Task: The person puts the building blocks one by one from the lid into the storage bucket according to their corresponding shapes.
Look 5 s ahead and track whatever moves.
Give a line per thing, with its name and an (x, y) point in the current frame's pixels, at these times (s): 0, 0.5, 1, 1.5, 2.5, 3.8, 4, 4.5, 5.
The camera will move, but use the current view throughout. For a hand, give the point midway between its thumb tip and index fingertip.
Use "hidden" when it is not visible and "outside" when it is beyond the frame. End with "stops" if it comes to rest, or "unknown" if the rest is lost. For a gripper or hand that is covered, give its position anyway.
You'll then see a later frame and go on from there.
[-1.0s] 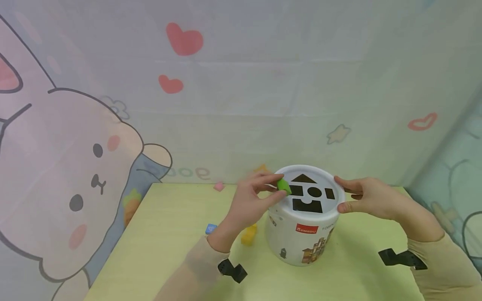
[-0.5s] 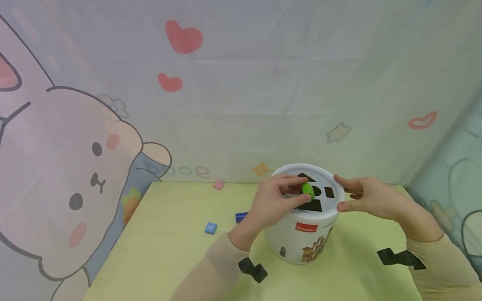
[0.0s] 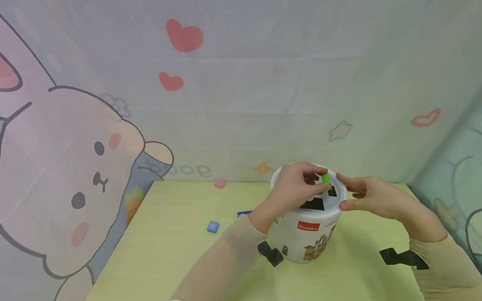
left hand: (320, 177) (326, 181) (325, 184) (326, 183) (310, 180) (210, 218) (209, 219) (212, 221) (212, 222)

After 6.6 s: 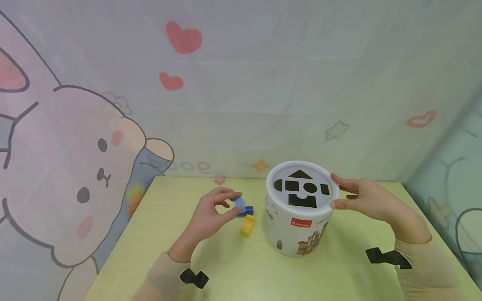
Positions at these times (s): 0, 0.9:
light blue square block: (240, 204) (281, 194)
left hand: (241, 200) (275, 191)

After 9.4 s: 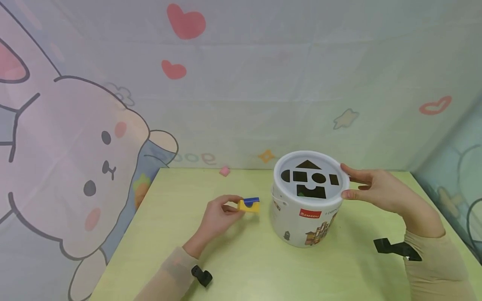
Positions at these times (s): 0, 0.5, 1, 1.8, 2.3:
yellow arch block: (249, 207) (244, 195) (249, 183) (262, 175) (281, 176)
left hand: (242, 203) (237, 192) (241, 181) (252, 172) (268, 174)

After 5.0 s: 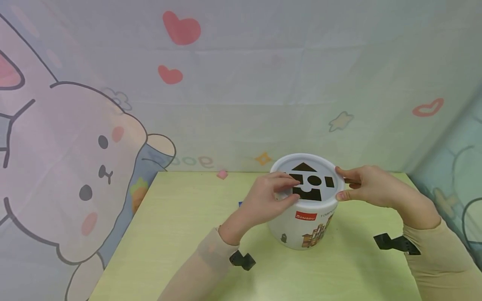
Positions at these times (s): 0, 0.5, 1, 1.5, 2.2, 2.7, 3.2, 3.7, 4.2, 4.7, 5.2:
dark blue cylinder block: (241, 204) (241, 204) (241, 204) (241, 204) (241, 204) (241, 204) (248, 205) (249, 203) (246, 202) (246, 193) (256, 176)
left hand: (294, 189) (287, 188) (268, 183) (254, 192) (240, 200) (240, 202) (241, 202) (241, 201) (241, 195) (240, 188) (241, 172)

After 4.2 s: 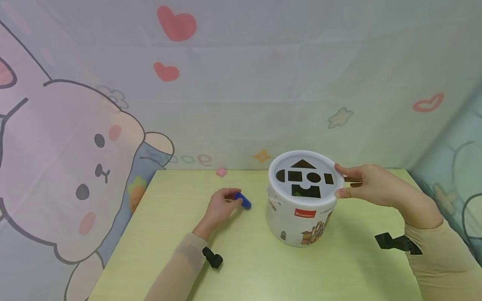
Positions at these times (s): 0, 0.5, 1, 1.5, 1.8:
dark blue cylinder block: (242, 201) (241, 192) (245, 175) (263, 164) (281, 164)
left hand: (240, 193) (239, 186) (240, 170) (257, 160) (274, 159)

